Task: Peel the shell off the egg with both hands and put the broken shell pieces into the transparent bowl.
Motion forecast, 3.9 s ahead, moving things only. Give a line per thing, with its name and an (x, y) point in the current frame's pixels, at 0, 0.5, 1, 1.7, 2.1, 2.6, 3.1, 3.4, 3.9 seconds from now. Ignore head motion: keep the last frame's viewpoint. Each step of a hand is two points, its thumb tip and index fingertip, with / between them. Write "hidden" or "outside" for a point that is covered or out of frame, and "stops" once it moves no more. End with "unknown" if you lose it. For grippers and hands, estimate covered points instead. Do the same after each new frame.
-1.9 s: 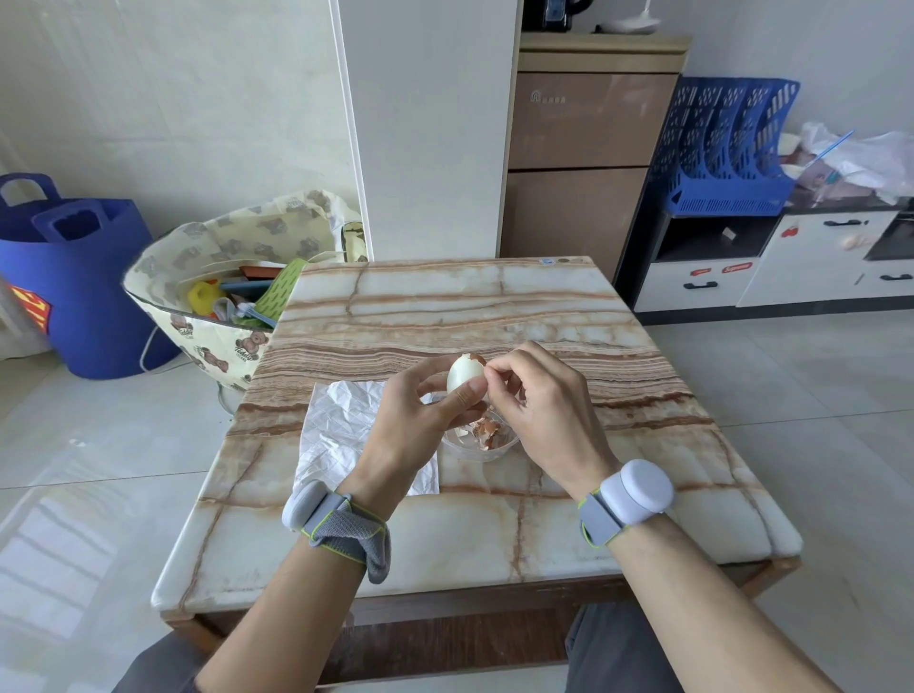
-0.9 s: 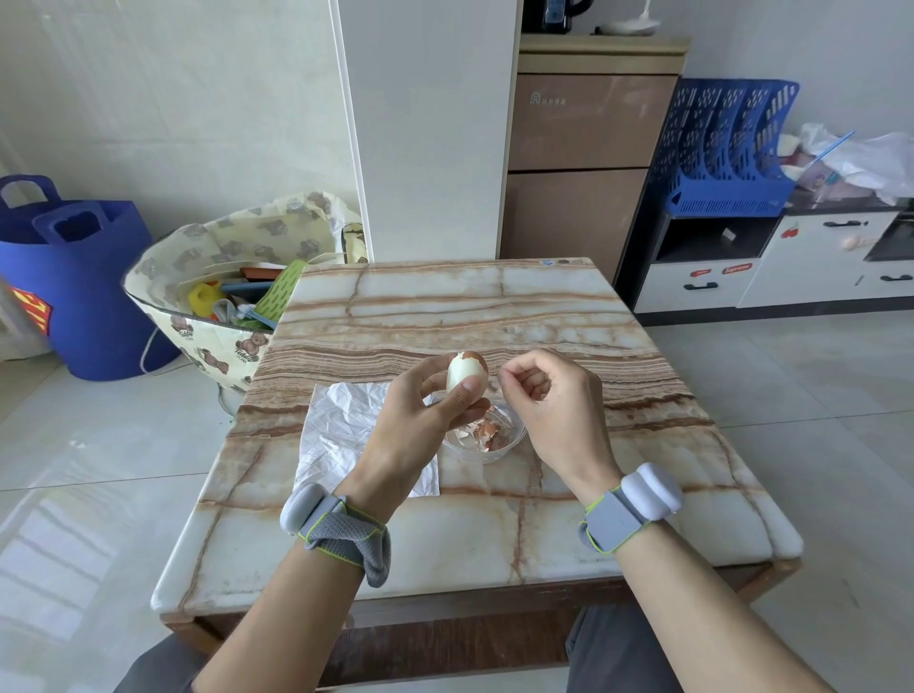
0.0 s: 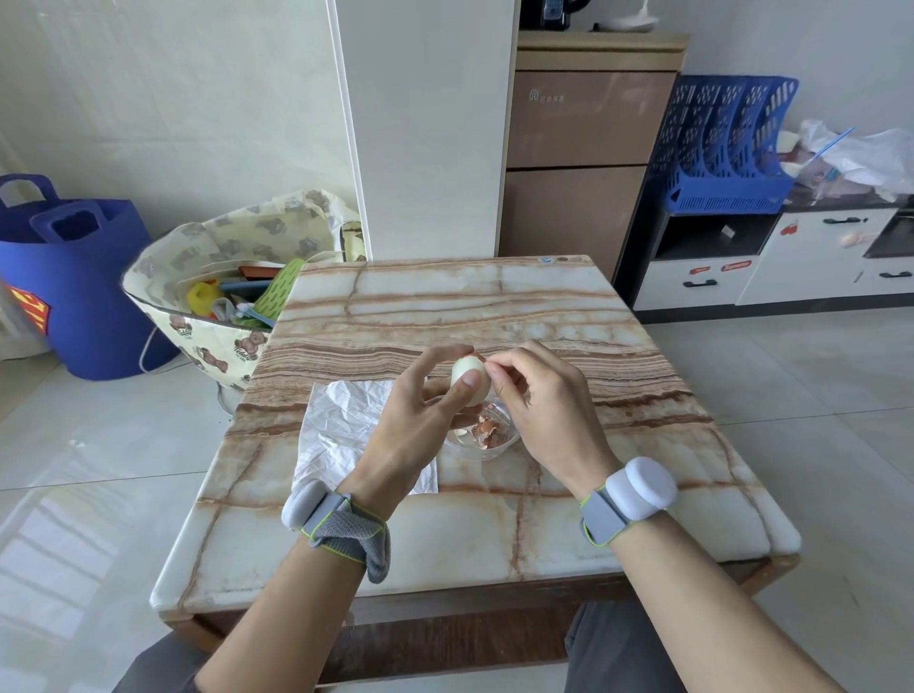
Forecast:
left hand: (477, 375)/(476, 353) (475, 375)/(475, 356) (467, 376)/(470, 353) (488, 392)/(476, 356) (488, 392)/(478, 357) (482, 383)/(473, 354) (490, 398)/(477, 355) stops

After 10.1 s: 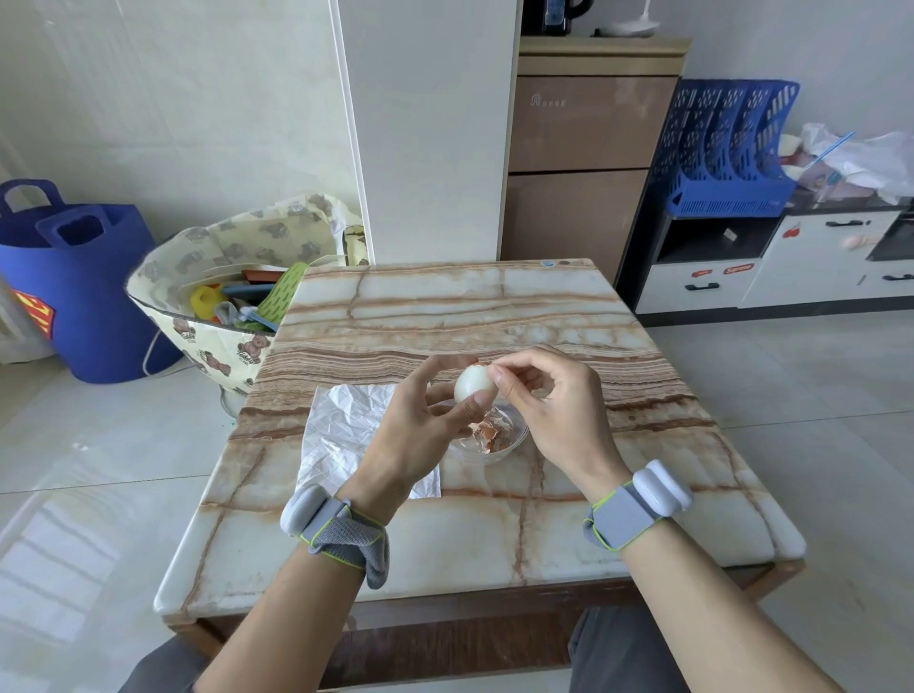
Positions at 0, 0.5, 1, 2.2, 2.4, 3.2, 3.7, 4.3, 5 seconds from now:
right hand: (495, 372)/(492, 372) (502, 368)/(503, 377) (509, 373)/(501, 370) (501, 368)/(497, 373) (504, 366)/(502, 373) (507, 375)/(504, 378) (499, 375)/(505, 382) (487, 376)/(483, 375) (495, 377)/(506, 386)

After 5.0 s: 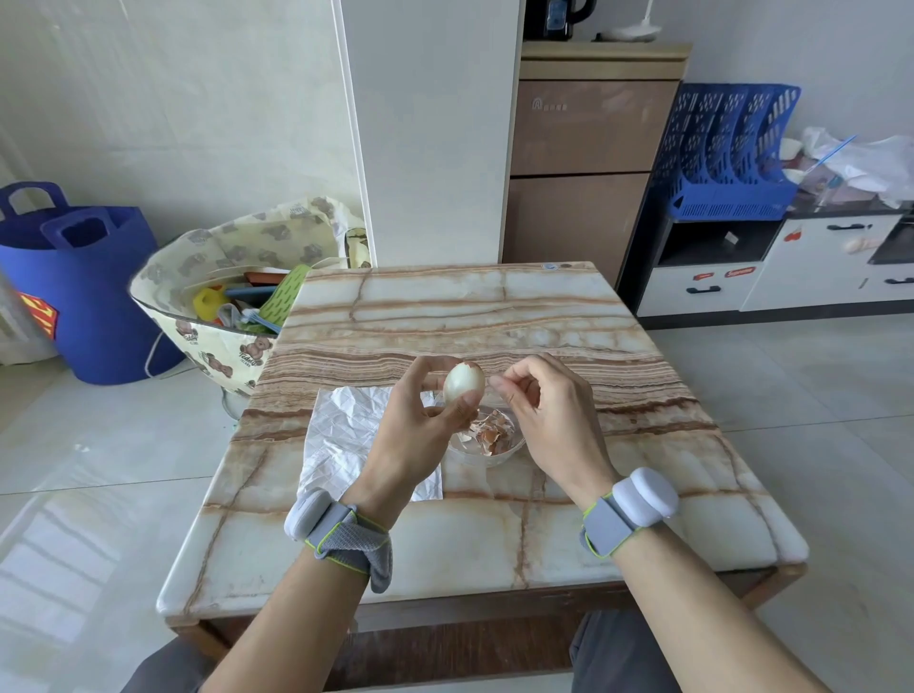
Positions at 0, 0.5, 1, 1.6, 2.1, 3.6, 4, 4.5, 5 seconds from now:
left hand: (480, 393)/(466, 368) (469, 392)/(467, 370) (485, 396)/(474, 365) (500, 397)/(478, 370) (498, 398)/(485, 367) (491, 398)/(483, 367) (483, 394)/(479, 364) (476, 391)/(476, 361) (487, 390)/(473, 355)
right hand: (498, 379)/(508, 388) (500, 372)/(500, 387) (490, 375)/(488, 377) (498, 369)/(496, 377) (500, 370)/(503, 377) (499, 369)/(500, 376) (513, 361)/(512, 372) (505, 381)/(498, 378) (497, 385)/(496, 385)

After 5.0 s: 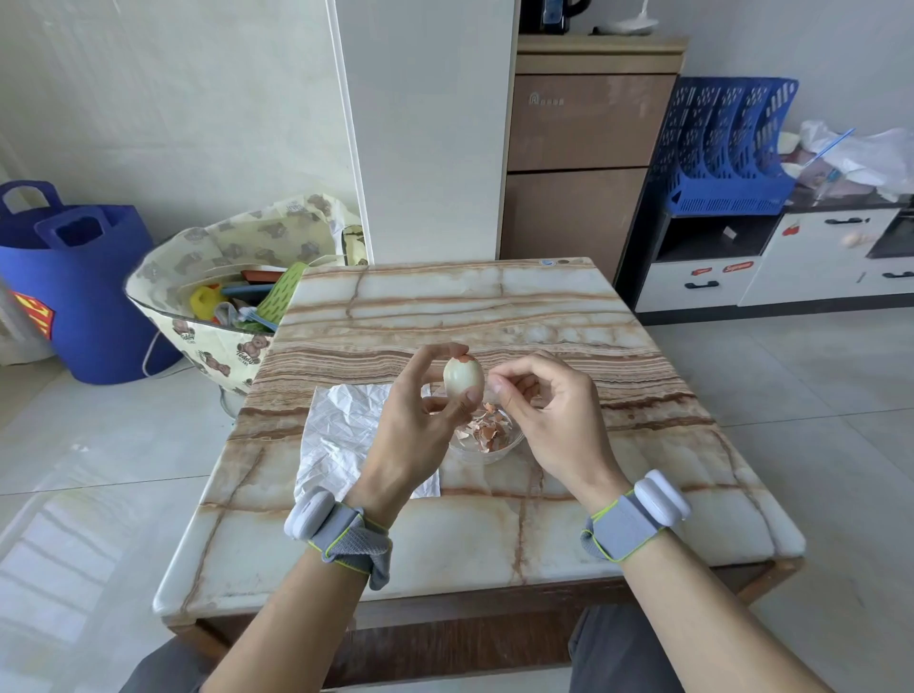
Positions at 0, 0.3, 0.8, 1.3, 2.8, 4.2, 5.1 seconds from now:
right hand: (493, 381)/(492, 381) (487, 377)/(486, 377) (509, 361)/(509, 373) (487, 400)/(487, 367) (476, 368)/(478, 366) (481, 381)/(483, 370) (484, 371)/(490, 368)

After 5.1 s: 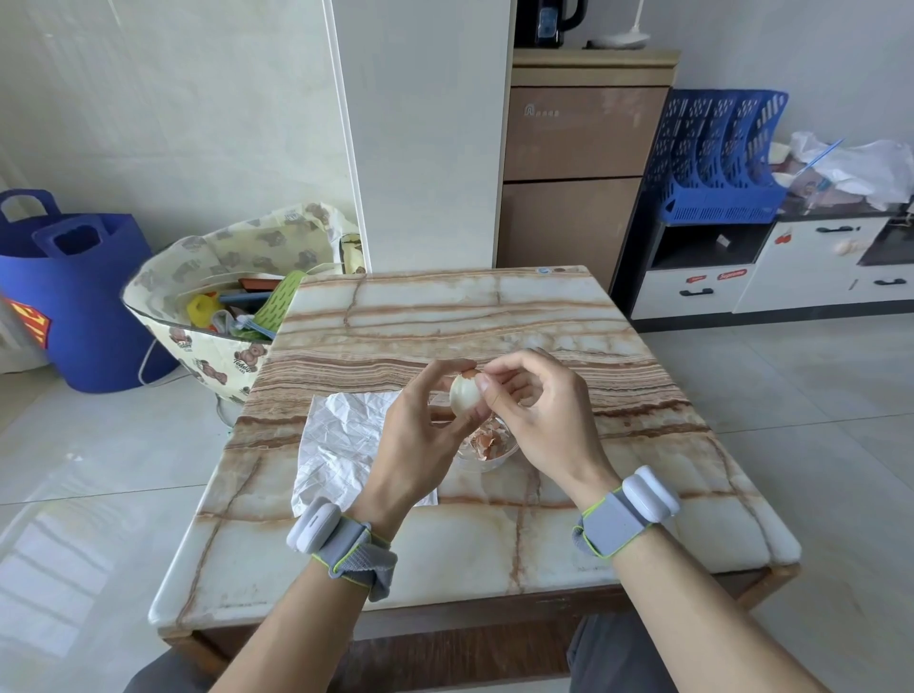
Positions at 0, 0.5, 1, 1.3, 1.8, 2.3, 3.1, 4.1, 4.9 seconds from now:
right hand: (481, 379)/(487, 376) (489, 371)/(487, 382) (496, 384)/(498, 398) (500, 393)/(498, 400) (499, 381)/(489, 380) (486, 382)/(483, 388) (491, 376)/(492, 385) (506, 379)/(492, 374) (489, 376)/(486, 379)

